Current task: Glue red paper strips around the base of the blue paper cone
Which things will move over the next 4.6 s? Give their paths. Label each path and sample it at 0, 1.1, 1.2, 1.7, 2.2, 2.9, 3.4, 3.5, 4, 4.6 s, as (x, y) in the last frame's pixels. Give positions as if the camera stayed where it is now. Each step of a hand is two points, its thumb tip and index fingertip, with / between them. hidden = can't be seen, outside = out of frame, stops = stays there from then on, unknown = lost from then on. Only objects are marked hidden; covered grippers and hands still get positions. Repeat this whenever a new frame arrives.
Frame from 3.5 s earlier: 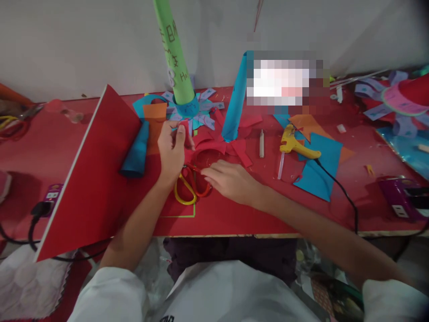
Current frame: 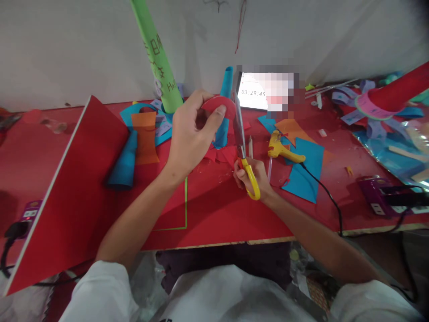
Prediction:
small rounded red paper piece: (220, 107) (220, 104) (222, 106) (220, 107) (224, 113) (219, 107) (223, 109) (221, 108) (217, 104) (228, 112)
left hand: (232, 106)/(220, 116) (240, 107)/(222, 121) (241, 109)/(222, 124) (238, 109)/(219, 127) (240, 112)/(225, 128) (233, 109)/(218, 129) (235, 111)/(218, 133) (235, 111)/(217, 133) (229, 107)/(213, 130) (238, 115)/(221, 134)
right hand: (237, 171)/(239, 175) (243, 171)/(231, 168) (242, 172)/(231, 172) (239, 174)/(230, 176) (238, 174)/(232, 175) (235, 172)/(238, 175) (235, 172)/(234, 174) (235, 171)/(235, 174) (232, 171)/(238, 175) (237, 171)/(232, 171)

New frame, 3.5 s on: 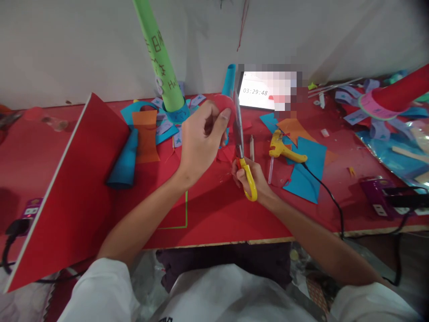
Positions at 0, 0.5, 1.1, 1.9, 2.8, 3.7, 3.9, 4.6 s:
small rounded red paper piece: (223, 106) (219, 101) (230, 111) (226, 108) (225, 108) (217, 106) (215, 103) (230, 114)
left hand: (237, 109)/(219, 131) (231, 105)/(214, 128) (240, 114)/(222, 133) (236, 110)/(219, 131) (235, 109)/(219, 126) (222, 97)/(210, 111) (223, 95)/(210, 106) (236, 114)/(230, 122)

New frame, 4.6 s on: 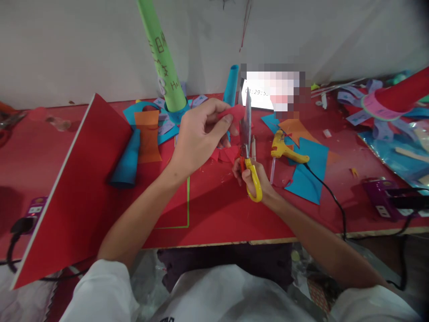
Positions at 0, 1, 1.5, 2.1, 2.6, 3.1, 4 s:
small rounded red paper piece: (234, 115) (236, 116) (235, 116) (233, 113) (230, 111) (228, 110) (222, 107)
left hand: (240, 114)/(233, 122) (245, 117)/(229, 129) (245, 117)/(229, 133) (239, 115)/(227, 130) (241, 110)/(228, 129) (235, 108)/(224, 127) (226, 104)/(219, 120)

